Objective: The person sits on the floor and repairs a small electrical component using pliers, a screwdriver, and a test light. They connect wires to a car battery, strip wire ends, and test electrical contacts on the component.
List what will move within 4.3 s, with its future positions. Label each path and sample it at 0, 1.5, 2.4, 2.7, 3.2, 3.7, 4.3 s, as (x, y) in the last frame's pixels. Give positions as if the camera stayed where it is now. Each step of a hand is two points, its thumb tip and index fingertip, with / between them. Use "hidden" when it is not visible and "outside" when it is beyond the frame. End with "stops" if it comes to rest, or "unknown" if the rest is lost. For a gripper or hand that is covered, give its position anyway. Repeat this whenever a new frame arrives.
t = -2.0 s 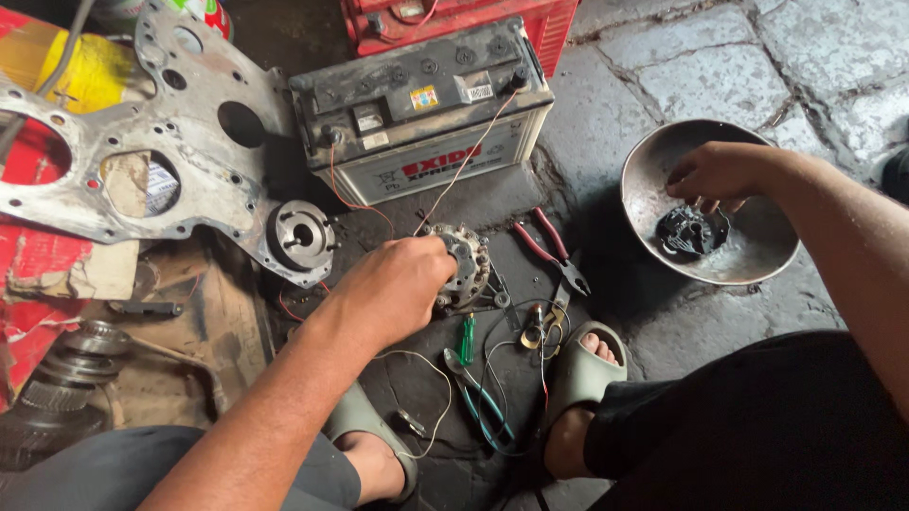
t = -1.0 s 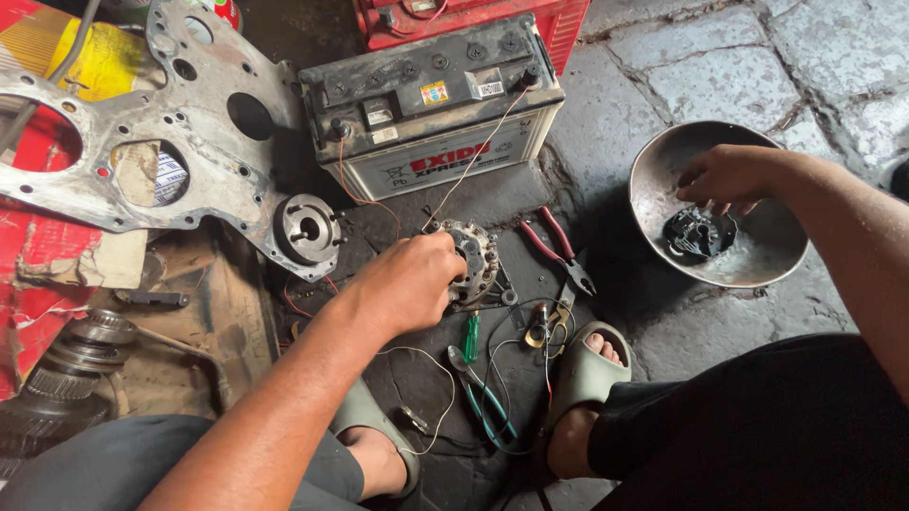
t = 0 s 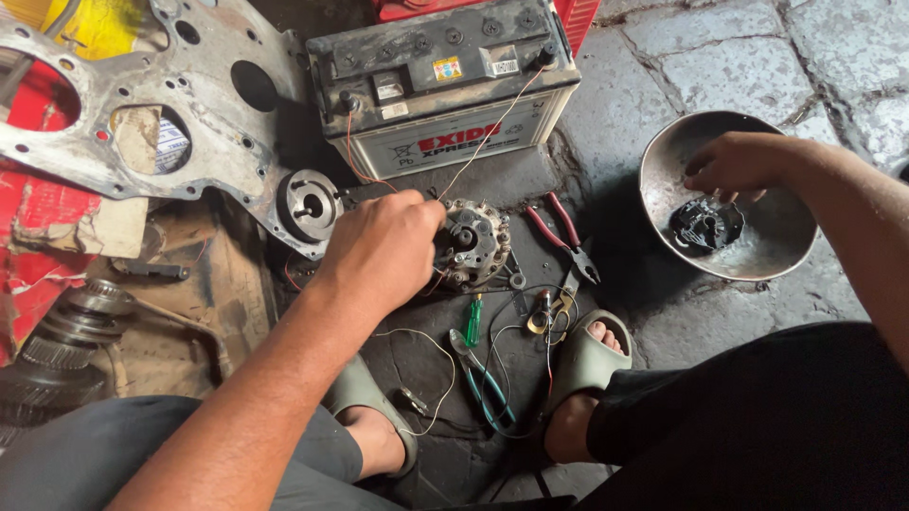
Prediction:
left hand: (420, 232)/(431, 228) (361, 336)/(361, 324) (436, 376)/(440, 335) (394, 302)/(391, 298) (420, 256)/(440, 192) stops
right hand: (665, 191)/(665, 179) (496, 278)/(498, 239) (486, 277)/(477, 252) (472, 282)/(491, 260) (474, 269)/(506, 271) (475, 263)/(500, 265) (494, 272)/(509, 269)

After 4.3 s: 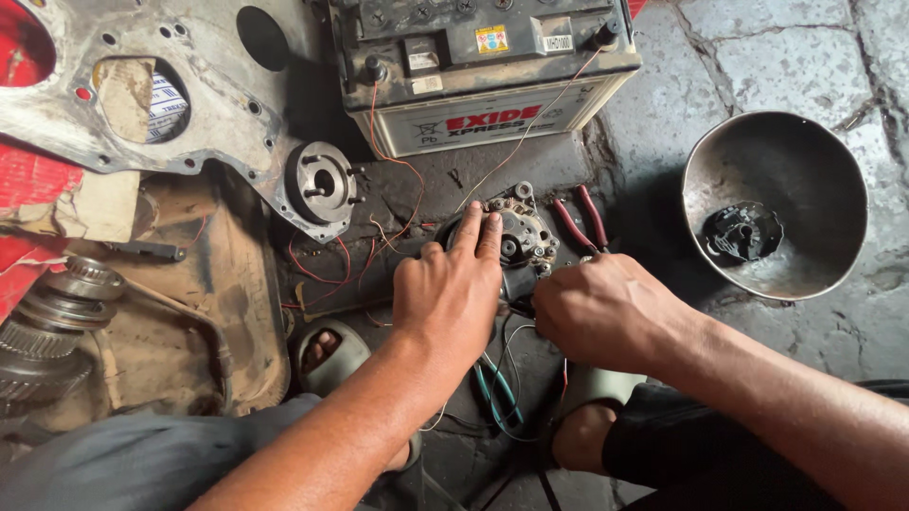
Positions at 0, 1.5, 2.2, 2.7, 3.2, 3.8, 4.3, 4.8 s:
alternator: (508, 244) (508, 254) (492, 261) stops
left hand: (464, 286)/(488, 210) (497, 276)/(483, 254) (400, 176)/(349, 144) (379, 157)/(334, 118) (362, 210)/(319, 188) (389, 223)/(358, 171) (414, 215)/(386, 163) (460, 213)/(432, 170)
right hand: (545, 315)/(561, 312) (624, 270)/(608, 250) (525, 380)/(513, 363) (387, 353)/(402, 351) (420, 363)/(427, 361) (545, 338)/(570, 330) (547, 329)/(559, 323) (534, 300)/(548, 279)

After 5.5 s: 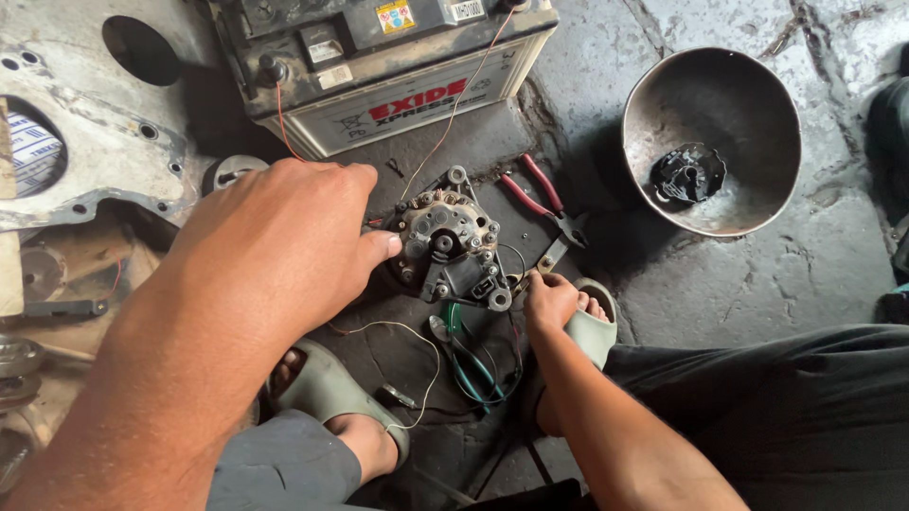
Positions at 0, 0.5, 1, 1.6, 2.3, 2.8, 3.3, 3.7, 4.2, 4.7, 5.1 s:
alternator: (446, 246) (446, 246) (446, 246) (446, 246) (446, 246) (446, 246) (446, 246) (446, 246) (480, 255) (478, 258) (468, 258)
green-handled screwdriver: (453, 318) (449, 321) (454, 308) (658, 174) (584, 179) (554, 190) (554, 200) (557, 196) (576, 238) (567, 244) (559, 249)
brass-handled scissors: (544, 265) (540, 288) stops
left hand: (391, 246)/(353, 220) (394, 257)/(353, 229) (387, 295)/(345, 265) (469, 262)/(457, 172) (545, 275)/(558, 244) (537, 250)/(561, 222) (546, 256)/(569, 235) (541, 263)/(559, 233) (489, 324)/(468, 194) (482, 318)/(468, 195) (477, 321)/(465, 196)
right hand: (532, 251)/(537, 258) (434, 302)/(438, 285) (419, 327)/(454, 326) (664, 151)/(665, 127) (693, 185)/(690, 132) (596, 209)/(612, 144) (586, 226)/(607, 167) (564, 234)/(616, 165) (682, 232)/(595, 250) (603, 243)/(628, 271) (593, 241)/(540, 315)

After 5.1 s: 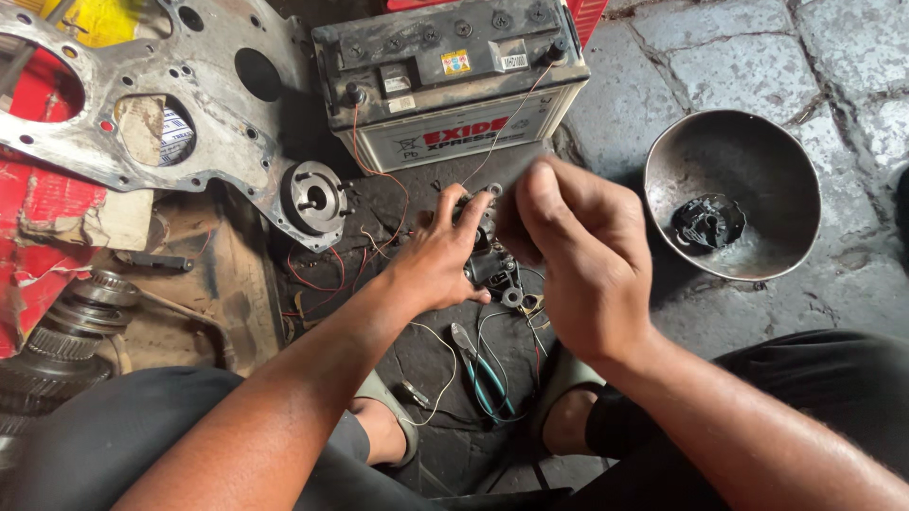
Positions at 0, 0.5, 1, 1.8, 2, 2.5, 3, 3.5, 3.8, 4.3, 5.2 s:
alternator: (483, 247) (487, 243) (486, 243) (489, 240) (489, 243) (492, 271) stops
green-handled screwdriver: (550, 224) (541, 230) (531, 211) (531, 225) (531, 228) (557, 224) (567, 203) (545, 217) (561, 197) (555, 209) (559, 208)
left hand: (485, 305)/(486, 195) (483, 304)/(489, 198) (484, 303)/(487, 195) (483, 302)/(487, 194) (485, 303)/(488, 195) (515, 268)/(541, 197) (517, 243)/(532, 239) (527, 250)/(539, 216) (536, 255)/(518, 227) stops
right hand: (547, 167)/(515, 233) (578, 146)/(551, 189) (487, 130)/(529, 168) (524, 224)/(553, 198) (568, 256)/(539, 198) (531, 244)/(511, 217) (519, 221)/(538, 174) (559, 225)/(526, 187) (540, 233)/(551, 160) (565, 236)/(552, 152) (548, 241)/(541, 161)

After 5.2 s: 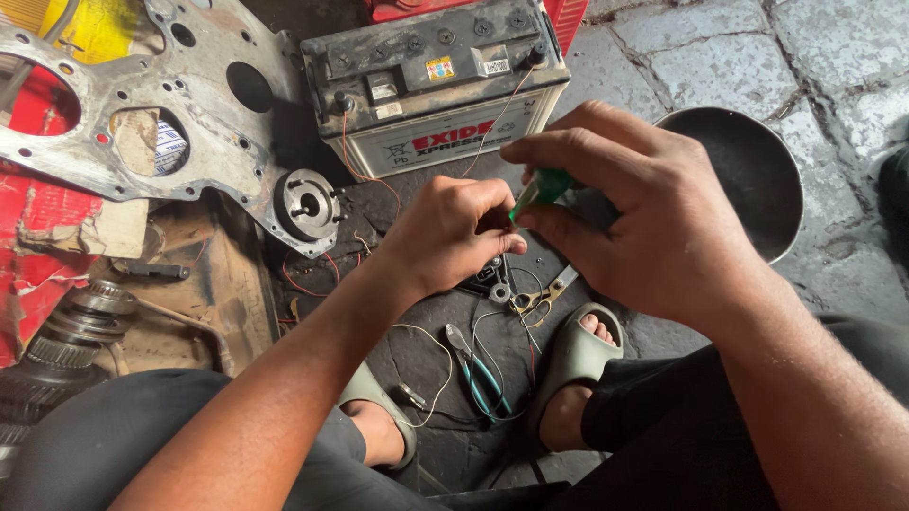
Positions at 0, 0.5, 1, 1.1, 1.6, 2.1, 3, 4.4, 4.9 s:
alternator: (486, 265) (486, 265) (486, 265) (486, 265) (486, 265) (462, 250) (461, 230) (467, 237) (465, 237)
green-handled screwdriver: (534, 194) (485, 200) (482, 206) (485, 203) (476, 219) (463, 235) (514, 178) (519, 200) (513, 183)
left hand: (524, 245)/(506, 217) (466, 260)/(464, 245) (463, 256)/(466, 243) (464, 256)/(467, 241) (465, 265)/(464, 236) (438, 298)/(463, 208) (476, 284)/(414, 192) (456, 283)/(429, 193) (455, 283)/(424, 193)
right hand: (519, 221)/(507, 145) (456, 233)/(461, 166) (452, 236)/(457, 173) (453, 234)/(460, 171) (453, 247)/(445, 183) (451, 267)/(445, 203) (554, 93)/(515, 160) (576, 80)/(535, 169) (521, 92)/(530, 165)

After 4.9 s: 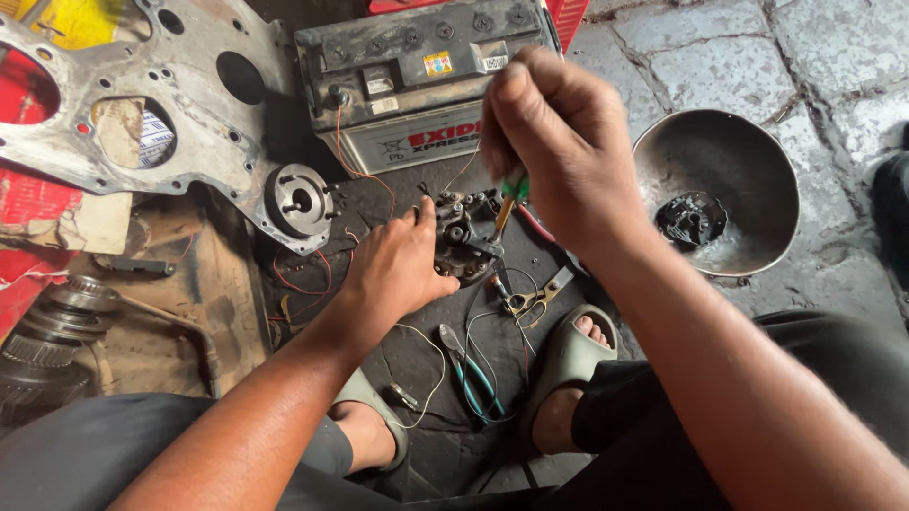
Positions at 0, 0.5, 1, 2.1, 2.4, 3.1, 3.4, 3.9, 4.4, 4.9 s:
green-handled screwdriver: (514, 187) (498, 191) (522, 202) (501, 186) (513, 161) (546, 150) (531, 163) (533, 155) (527, 158) (530, 145)
left hand: (450, 286)/(419, 192) (445, 284)/(422, 191) (470, 256)/(463, 186) (450, 280)/(406, 203) (442, 259)/(415, 207) (524, 212)/(502, 191) (512, 205)/(519, 180) (516, 206)/(515, 173) (520, 207)/(506, 181) (520, 201)/(513, 181)
right hand: (525, 92)/(531, 168) (471, 106)/(505, 96) (519, 202)/(534, 168) (517, 171)/(497, 131) (502, 161)/(489, 117) (508, 173)/(514, 96) (530, 160)/(512, 91) (541, 146)/(531, 87) (526, 145)/(529, 86) (539, 135)/(546, 68)

